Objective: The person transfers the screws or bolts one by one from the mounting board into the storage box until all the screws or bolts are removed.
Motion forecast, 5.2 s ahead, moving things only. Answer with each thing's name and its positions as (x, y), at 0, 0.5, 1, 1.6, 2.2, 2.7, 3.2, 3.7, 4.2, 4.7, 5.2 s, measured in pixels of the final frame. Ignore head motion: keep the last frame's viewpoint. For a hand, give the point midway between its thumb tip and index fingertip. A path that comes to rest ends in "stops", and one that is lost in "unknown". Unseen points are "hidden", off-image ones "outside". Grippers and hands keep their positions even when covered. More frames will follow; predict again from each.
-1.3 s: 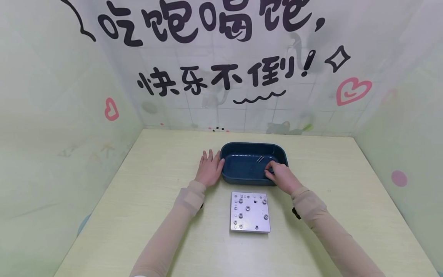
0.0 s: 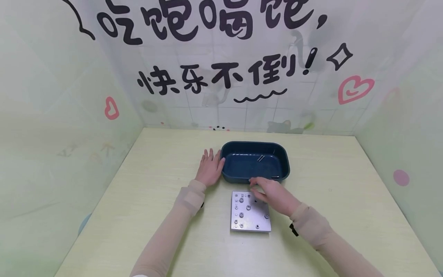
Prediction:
large silver bolt: (248, 208) (249, 207) (249, 206) (248, 206) (249, 206) (250, 202) (254, 192) (264, 174) (267, 171) stops
right hand: (245, 188) (242, 203) (241, 206) (241, 207) (242, 204) (242, 199) (247, 191) (257, 171) (260, 169) stops

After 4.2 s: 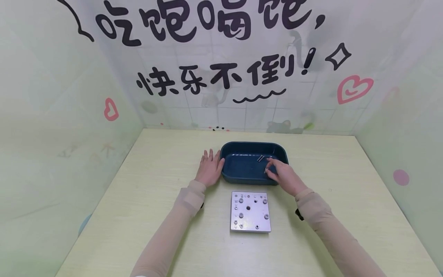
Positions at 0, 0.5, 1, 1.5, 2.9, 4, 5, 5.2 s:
right hand: (259, 170) (260, 170) (261, 169) (258, 171) (238, 195) (228, 207) (229, 202) (229, 202)

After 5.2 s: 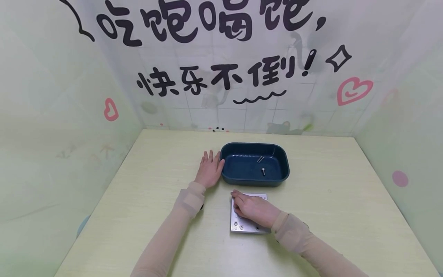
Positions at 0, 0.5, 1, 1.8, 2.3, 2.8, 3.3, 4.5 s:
small silver screw: (236, 208) (237, 204) (243, 192) (257, 174) (261, 174) hidden hidden (265, 177)
right hand: (229, 203) (231, 201) (240, 188) (253, 166) (257, 169) (258, 171) (256, 171) (246, 190)

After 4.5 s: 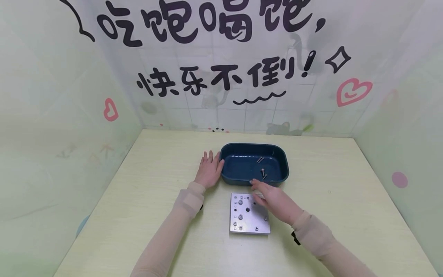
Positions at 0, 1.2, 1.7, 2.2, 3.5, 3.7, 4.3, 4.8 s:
medium silver screw: (235, 224) (235, 223) (235, 224) (235, 223) (239, 210) (244, 198) (260, 171) (265, 168)
right hand: (245, 191) (228, 226) (228, 223) (229, 220) (232, 208) (237, 198) (254, 171) (260, 167)

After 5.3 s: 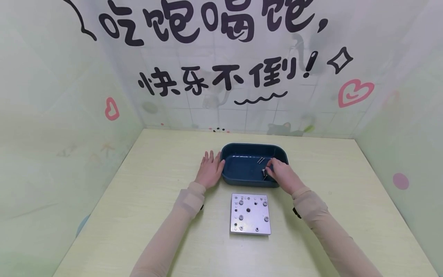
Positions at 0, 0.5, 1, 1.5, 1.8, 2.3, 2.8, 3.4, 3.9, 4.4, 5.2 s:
right hand: (261, 168) (260, 170) (260, 170) (260, 172) (256, 176) (245, 188) (241, 197) (236, 216) (235, 225) stops

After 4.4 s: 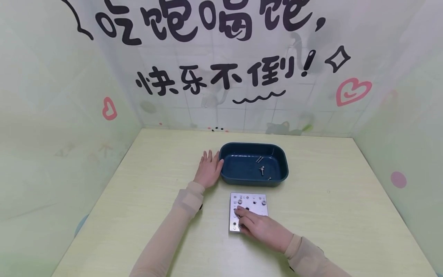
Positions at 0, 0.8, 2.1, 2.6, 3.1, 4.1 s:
medium silver screw: (240, 226) (240, 226) (243, 216) (248, 201) (250, 187) (256, 175)
right hand: (235, 227) (235, 226) (237, 214) (241, 201) (245, 188) (250, 173)

